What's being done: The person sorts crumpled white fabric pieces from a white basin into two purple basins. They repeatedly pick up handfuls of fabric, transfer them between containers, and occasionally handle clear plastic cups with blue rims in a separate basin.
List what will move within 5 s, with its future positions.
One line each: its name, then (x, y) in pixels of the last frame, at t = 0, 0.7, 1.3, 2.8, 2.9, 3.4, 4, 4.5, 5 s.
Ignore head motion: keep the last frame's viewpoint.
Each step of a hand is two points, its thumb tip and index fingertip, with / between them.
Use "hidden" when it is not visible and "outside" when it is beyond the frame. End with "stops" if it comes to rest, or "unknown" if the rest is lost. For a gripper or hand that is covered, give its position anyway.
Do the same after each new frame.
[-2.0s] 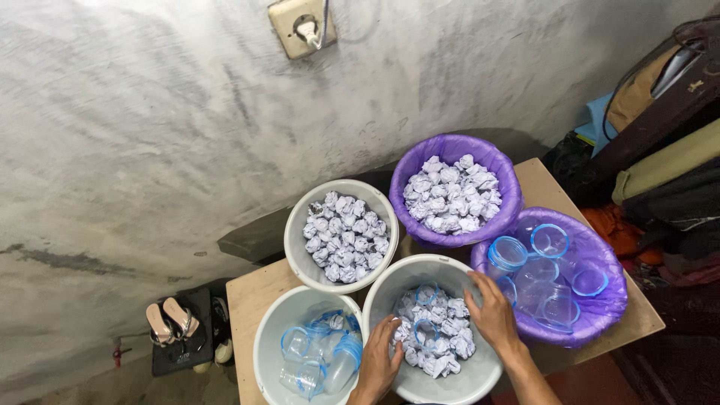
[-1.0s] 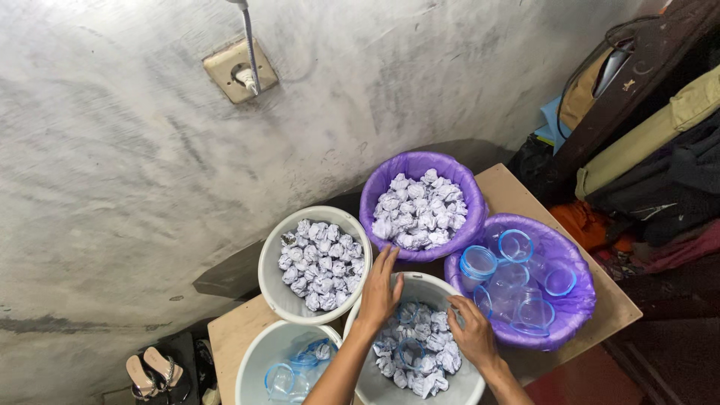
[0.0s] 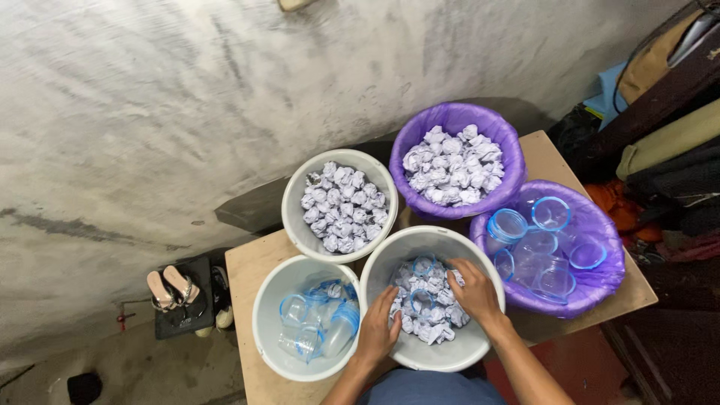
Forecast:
clear plastic cup with blue rim: (424, 271) (428, 268) (413, 284) (420, 294) (418, 293) (408, 290) (409, 295) (410, 295) (421, 285)
crumpled white ball: hidden hidden hidden (434, 289) (435, 288) (448, 278) (462, 188) hidden hidden
left hand: (398, 314)/(394, 290) (395, 315)/(395, 294) (401, 311)/(390, 281) (411, 311)/(407, 283) (408, 310)/(404, 283) (398, 304)/(390, 278) (401, 313)/(390, 285) (404, 312)/(394, 285) (412, 299)/(404, 272)
right hand: (448, 274)/(449, 261) (437, 278)/(433, 271) (434, 294)/(433, 286) (433, 295)/(428, 288) (436, 292)/(431, 286) (459, 279)/(457, 272) (483, 207)/(483, 199) (448, 266)/(445, 258) (442, 293)/(440, 286)

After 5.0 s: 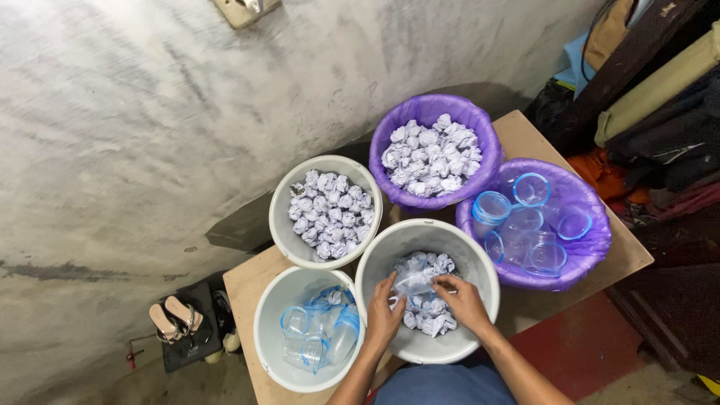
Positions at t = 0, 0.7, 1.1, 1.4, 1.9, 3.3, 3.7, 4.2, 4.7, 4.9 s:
clear plastic cup with blue rim: (414, 282) (506, 204) (491, 208) stops
left hand: (405, 297)/(395, 271) (437, 280)/(428, 255) (423, 283)/(415, 260) (414, 277)/(405, 254) (406, 289)/(400, 268) (426, 306)/(436, 291) (435, 312)/(442, 301) (416, 306)/(415, 285) (433, 301)/(436, 285) (432, 296)/(433, 285)
right hand: (435, 287)/(433, 281) (511, 215)/(506, 205) (499, 226)/(493, 211) (489, 240)/(487, 224) (454, 278)/(449, 264) (446, 268)/(445, 252) (451, 270)/(454, 253) (448, 274)/(452, 257) (452, 275)/(456, 258) (455, 275)/(459, 258)

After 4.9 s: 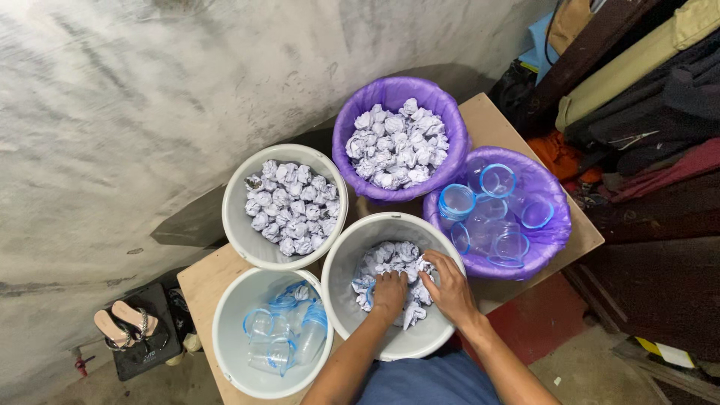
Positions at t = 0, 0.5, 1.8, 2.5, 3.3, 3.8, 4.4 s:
crumpled white ball: hidden (379, 287) (355, 299) (365, 301) hidden hidden hidden
left hand: (399, 289)/(400, 278) (381, 294)/(374, 274) (355, 312)/(349, 290) (364, 310)/(363, 287) (372, 231)/(361, 200) (350, 309)/(340, 285) (294, 338)/(280, 321)
right hand: (421, 274)/(425, 257) (420, 279)/(424, 263) (402, 222)/(410, 196) (417, 281)/(418, 264) (420, 280)/(421, 265) (415, 282)/(417, 264) (340, 315)/(337, 296)

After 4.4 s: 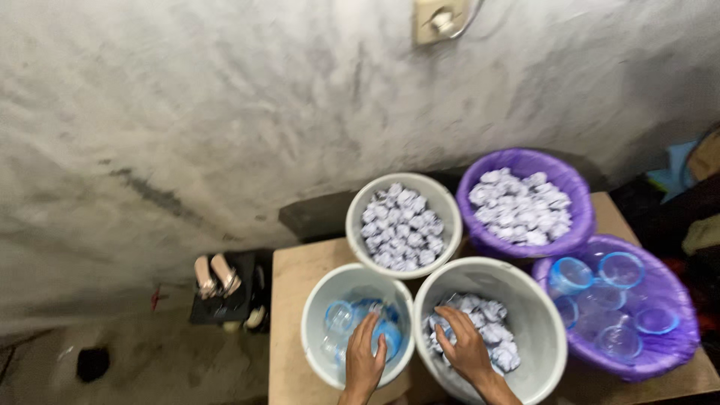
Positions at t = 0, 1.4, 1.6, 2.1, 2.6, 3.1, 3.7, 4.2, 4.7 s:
clear plastic cup with blue rim: (340, 318) (360, 316) (370, 320) (402, 319) (459, 317) (505, 340) (608, 258) (578, 271) (578, 271)
left hand: (381, 336)/(373, 316) (346, 340)/(340, 324) (350, 335)/(347, 321) (386, 329)/(390, 323) (438, 317)/(441, 311) (502, 314)/(506, 306) (499, 317)/(497, 302) (490, 317)/(488, 301) (457, 317)/(454, 299)
right hand: (436, 328)/(438, 310) (371, 331)/(373, 301) (376, 338)/(382, 307) (409, 334)/(417, 312) (474, 330)/(477, 312) (524, 332)/(519, 323) (615, 277)/(622, 266) (566, 302)/(571, 292) (514, 319)/(515, 306)

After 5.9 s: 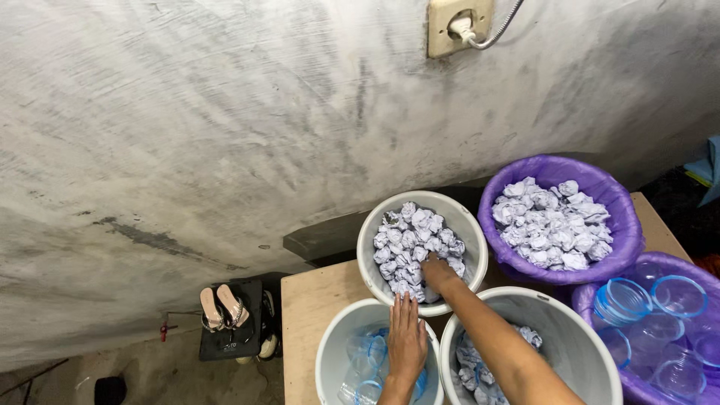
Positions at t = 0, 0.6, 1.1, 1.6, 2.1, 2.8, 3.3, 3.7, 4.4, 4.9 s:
crumpled white ball: hidden (467, 273) (492, 349) (518, 353) (530, 358) (596, 233) hidden hidden hidden hidden
crumpled white ball: hidden hidden hidden hidden (461, 319) (467, 363) (471, 361) (516, 297) hidden hidden
left hand: (420, 321)/(412, 297) (419, 315)/(414, 299) (418, 292)/(418, 272) (423, 277)/(414, 262) (460, 330)/(451, 305) (471, 369)/(467, 346) (477, 362)/(471, 342) (517, 307)/(510, 285) (506, 313)/(495, 285) (461, 362)/(457, 339)
right hand: (430, 276)/(424, 269) (466, 296)/(463, 280) (491, 374)/(484, 358) (514, 376)/(508, 358) (531, 381)/(521, 364) (586, 271)/(582, 242) (571, 351)/(573, 331) (569, 348)/(572, 330) (573, 351)/(575, 335) (577, 350)/(578, 336)

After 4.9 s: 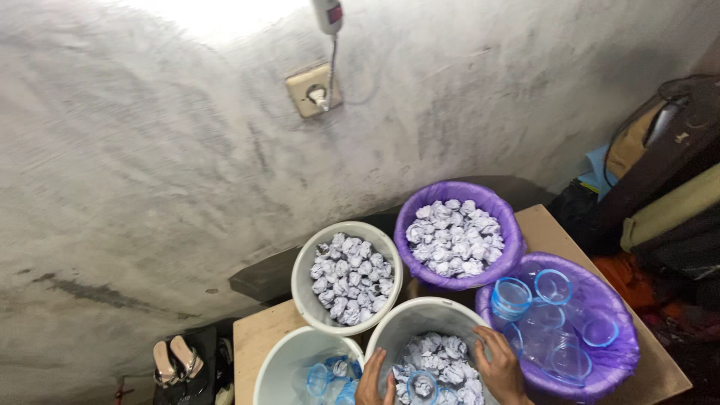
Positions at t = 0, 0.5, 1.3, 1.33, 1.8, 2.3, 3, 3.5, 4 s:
clear plastic cup with blue rim: hidden hidden (311, 372) (311, 372) (312, 369) (312, 370) (341, 356) (421, 342) (551, 272)
left hand: (389, 374)/(382, 351) (353, 386)/(344, 364) (307, 402)/(300, 385) (307, 402)/(300, 385) (304, 399)/(298, 384) (309, 404)/(292, 377) (337, 377)/(323, 349) (410, 367)/(399, 336) (430, 368)/(421, 341)
right hand: (478, 342)/(477, 329) (414, 359)/(412, 344) (333, 371)/(323, 357) (333, 370)/(322, 355) (323, 357)/(317, 352) (331, 369)/(325, 363) (363, 364)/(363, 352) (442, 354)/(442, 343) (545, 293)/(543, 281)

